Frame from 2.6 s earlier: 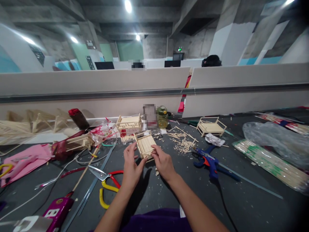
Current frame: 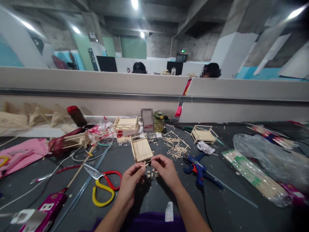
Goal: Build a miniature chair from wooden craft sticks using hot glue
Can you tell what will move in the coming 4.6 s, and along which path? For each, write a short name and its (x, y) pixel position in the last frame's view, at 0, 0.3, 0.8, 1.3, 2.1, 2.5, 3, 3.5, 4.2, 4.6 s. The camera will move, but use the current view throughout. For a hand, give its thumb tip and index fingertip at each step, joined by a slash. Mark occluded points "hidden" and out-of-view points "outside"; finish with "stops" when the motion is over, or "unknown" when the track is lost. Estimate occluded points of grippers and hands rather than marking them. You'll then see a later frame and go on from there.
small star-shaped stick piece: (146, 164) (144, 167) (140, 162) (141, 163) (140, 164) (144, 164) (153, 166) (158, 171) stops
left hand: (146, 167)/(145, 165) (145, 167)/(145, 167) (137, 166)/(135, 166) (138, 167)/(136, 167) (142, 168)/(140, 164) (144, 165)/(143, 164) (154, 165)/(152, 165) (160, 171)/(157, 172) stops
right hand: (151, 162)/(150, 162) (147, 167)/(145, 168) (146, 159)/(143, 160) (147, 159)/(144, 160) (144, 163)/(143, 165) (145, 168)/(145, 168) (205, 173)/(202, 176) (212, 171)/(207, 167) (208, 169)/(201, 165) (207, 169)/(200, 163)

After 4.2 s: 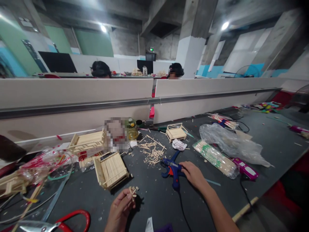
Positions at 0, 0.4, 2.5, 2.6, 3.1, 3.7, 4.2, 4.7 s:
small star-shaped stick piece: (133, 193) (133, 193) hidden hidden hidden (137, 185) (135, 190) (135, 189)
dark blue cutting pliers: (170, 169) (170, 169) (170, 169) (170, 169) (170, 169) (170, 169) (170, 168) (177, 165)
blue hot glue gun: (175, 171) (174, 171) (187, 158) stops
miniature stick chair with open rails: (176, 133) (176, 133) (176, 132) (178, 131) (183, 129) (190, 125) stops
right hand: (183, 168)/(177, 166) (182, 169)/(176, 165) (182, 131)/(182, 131) unknown

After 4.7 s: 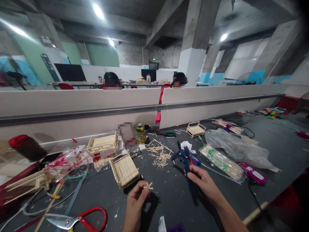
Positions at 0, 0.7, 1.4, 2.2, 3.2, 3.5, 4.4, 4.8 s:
small star-shaped stick piece: (149, 186) (160, 180) (153, 167) hidden hidden (150, 170) (151, 166) (148, 168)
dark blue cutting pliers: (187, 165) (168, 171) (171, 175) (159, 179) (158, 182) (159, 181) (159, 176) (161, 173)
left hand: (149, 187)/(149, 189) (160, 180)/(161, 183) (154, 166)/(153, 167) (151, 171)/(151, 169) (153, 172)/(153, 172) (154, 170)/(154, 172) (153, 167)/(152, 167) (150, 168)/(149, 168)
right hand: (187, 174)/(186, 177) (172, 192)/(168, 170) (171, 184)/(169, 173) (168, 186)/(162, 171) (166, 190)/(161, 180) (163, 187)/(162, 185) (161, 184)/(159, 184) (168, 185)/(162, 167)

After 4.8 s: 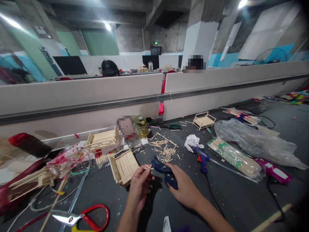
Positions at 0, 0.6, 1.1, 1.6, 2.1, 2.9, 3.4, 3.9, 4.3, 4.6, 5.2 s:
small star-shaped stick piece: (149, 168) hidden hidden hidden hidden (156, 171) (154, 170) (154, 171) (154, 170) (154, 171) (140, 187)
dark blue cutting pliers: (164, 171) (162, 176) (164, 178) (164, 179) (164, 180) (173, 171) (177, 172) (175, 172) (176, 174) (176, 178) (180, 184)
left hand: (151, 168)/(151, 167) (155, 174)/(155, 170) (156, 175)/(157, 173) (158, 176)/(158, 176) (158, 175)/(158, 174) (157, 172)/(157, 171) (154, 171)/(153, 170) (154, 172)/(153, 169) (152, 169)/(153, 170) (154, 171)/(154, 172) (139, 188)/(140, 188)
right hand: (172, 185)/(165, 165) (173, 188)/(167, 167) (175, 191)/(167, 169) (175, 193)/(166, 172) (169, 189)/(168, 187) (171, 183)/(169, 177) (172, 185)/(171, 178) (172, 185)/(170, 179) (176, 184)/(176, 171) (178, 188)/(182, 172) (142, 186)/(144, 188)

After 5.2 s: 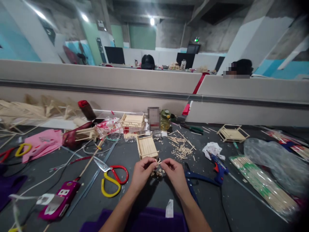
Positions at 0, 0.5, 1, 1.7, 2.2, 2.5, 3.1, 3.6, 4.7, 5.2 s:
small star-shaped stick piece: (158, 163) (149, 166) (147, 165) (149, 161) (148, 159) (149, 159) (149, 159) (151, 160) (170, 170) (170, 169)
left hand: (159, 163)/(158, 164) (147, 169)/(149, 164) (145, 166)/(146, 167) (144, 167)/(133, 150) (145, 162)/(134, 148) (145, 161)/(133, 148) (146, 165)/(136, 150) (140, 167)/(139, 163) (173, 170)/(171, 168) (172, 170)/(171, 166)
right hand: (161, 163)/(161, 166) (152, 164)/(155, 168) (151, 166)/(149, 166) (153, 158)/(151, 158) (152, 157)/(150, 157) (151, 157)/(150, 156) (151, 157)/(150, 156) (154, 160)/(152, 161) (192, 196)/(193, 172) (192, 194)/(188, 173)

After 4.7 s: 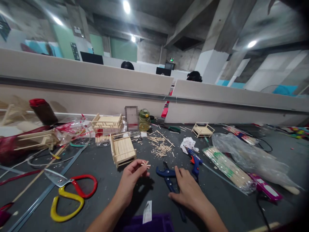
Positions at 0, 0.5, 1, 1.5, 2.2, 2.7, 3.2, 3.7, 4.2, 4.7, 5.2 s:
small star-shaped stick piece: (146, 166) (146, 164) hidden hidden hidden (150, 165) (152, 163) (145, 162) (147, 166) hidden hidden
dark blue cutting pliers: (170, 178) (170, 175) (158, 179) (158, 181) (158, 182) (158, 175) (166, 169) (170, 173) (158, 176) (156, 177) (156, 179)
left hand: (148, 165)/(147, 164) (147, 164)/(148, 162) (154, 172)/(152, 172) (155, 175)/(154, 174) (154, 174)/(154, 172) (155, 168)/(155, 168) (154, 163)/(153, 163) (147, 163)/(147, 160) (149, 167)/(148, 163) (150, 170)/(149, 167) (151, 170)/(150, 167)
right hand: (171, 194)/(172, 169) (171, 191)/(166, 169) (166, 191)/(159, 172) (167, 197)/(160, 175) (163, 195)/(159, 177) (161, 186)/(158, 179) (164, 175)/(162, 174) (166, 179)/(165, 169) (160, 188)/(159, 172) (159, 190)/(158, 172) (159, 191)/(157, 182)

